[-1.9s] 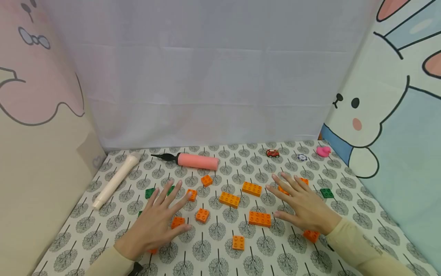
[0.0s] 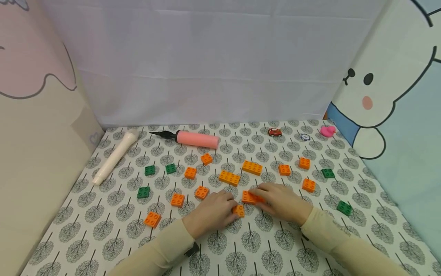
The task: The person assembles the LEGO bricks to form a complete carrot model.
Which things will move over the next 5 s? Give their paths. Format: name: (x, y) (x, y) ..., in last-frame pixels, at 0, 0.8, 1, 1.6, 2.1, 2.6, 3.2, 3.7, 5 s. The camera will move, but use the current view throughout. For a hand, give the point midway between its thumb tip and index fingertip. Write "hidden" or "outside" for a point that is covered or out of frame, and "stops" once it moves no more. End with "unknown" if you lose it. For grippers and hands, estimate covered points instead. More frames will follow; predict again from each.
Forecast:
long orange brick: (252, 198) (239, 209) stops
long yellow-orange brick: (252, 168) (252, 168) (252, 168) (252, 168) (251, 168) (251, 168) (256, 180) (252, 203) (250, 207)
right hand: (250, 199) (236, 210) (236, 211) (236, 211) (248, 171) (251, 169) (256, 182) (253, 205) (250, 209)

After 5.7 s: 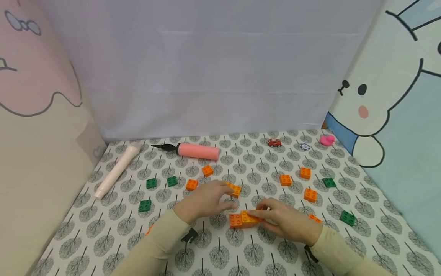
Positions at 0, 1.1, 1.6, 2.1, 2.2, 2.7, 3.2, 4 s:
long yellow-orange brick: (233, 189) (224, 196) (226, 215) (229, 216) stops
left hand: (234, 200) (222, 197) (226, 216) (228, 217) stops

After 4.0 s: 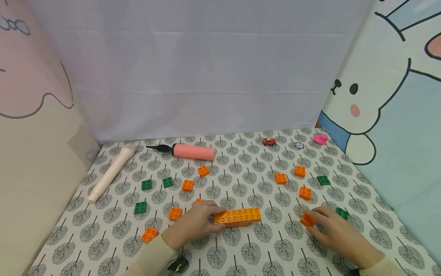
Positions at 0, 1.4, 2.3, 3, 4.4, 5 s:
orange square brick: (308, 219) (260, 210) (255, 211) stops
orange square brick: (305, 193) (305, 193) (305, 193) (305, 193) (305, 192) (296, 192)
right hand: (302, 221) (260, 211) (254, 211) (254, 211) (299, 193) (291, 192)

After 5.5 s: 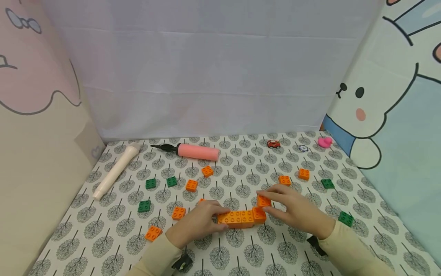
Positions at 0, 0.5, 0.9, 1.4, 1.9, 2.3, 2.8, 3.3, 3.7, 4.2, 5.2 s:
orange square brick: (264, 200) (247, 210) stops
orange square brick: (154, 234) (154, 234) (154, 234) (154, 234) (154, 234) (154, 234) (154, 234) (157, 231) (154, 234) (159, 229) (231, 211)
left hand: (229, 219) (229, 219) (229, 219) (229, 219) (229, 219) (229, 219) (228, 218) (173, 228) (163, 238) (166, 230) (236, 212)
right hand: (259, 202) (242, 211) (242, 214) (242, 215) (242, 216) (241, 215) (244, 213) (249, 214) stops

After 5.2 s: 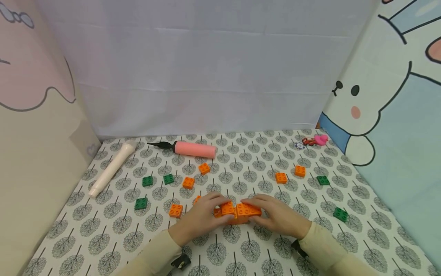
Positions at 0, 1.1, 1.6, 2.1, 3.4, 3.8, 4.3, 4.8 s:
orange square brick: (176, 210) (176, 210) (176, 210) (176, 210) (177, 210) (196, 206) (218, 210) (219, 211)
left hand: (232, 209) (236, 211) (235, 211) (227, 211) (181, 211) (199, 207) (222, 210) (223, 212)

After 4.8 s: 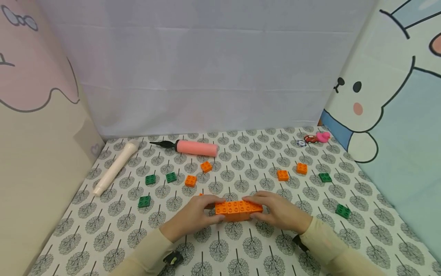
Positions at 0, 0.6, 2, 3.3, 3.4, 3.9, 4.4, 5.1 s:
orange square brick: (283, 176) (283, 176) (282, 175) (253, 203) stops
right hand: (245, 207) (245, 206) (278, 176) (250, 203) (249, 203) (248, 204) (246, 205) (268, 173)

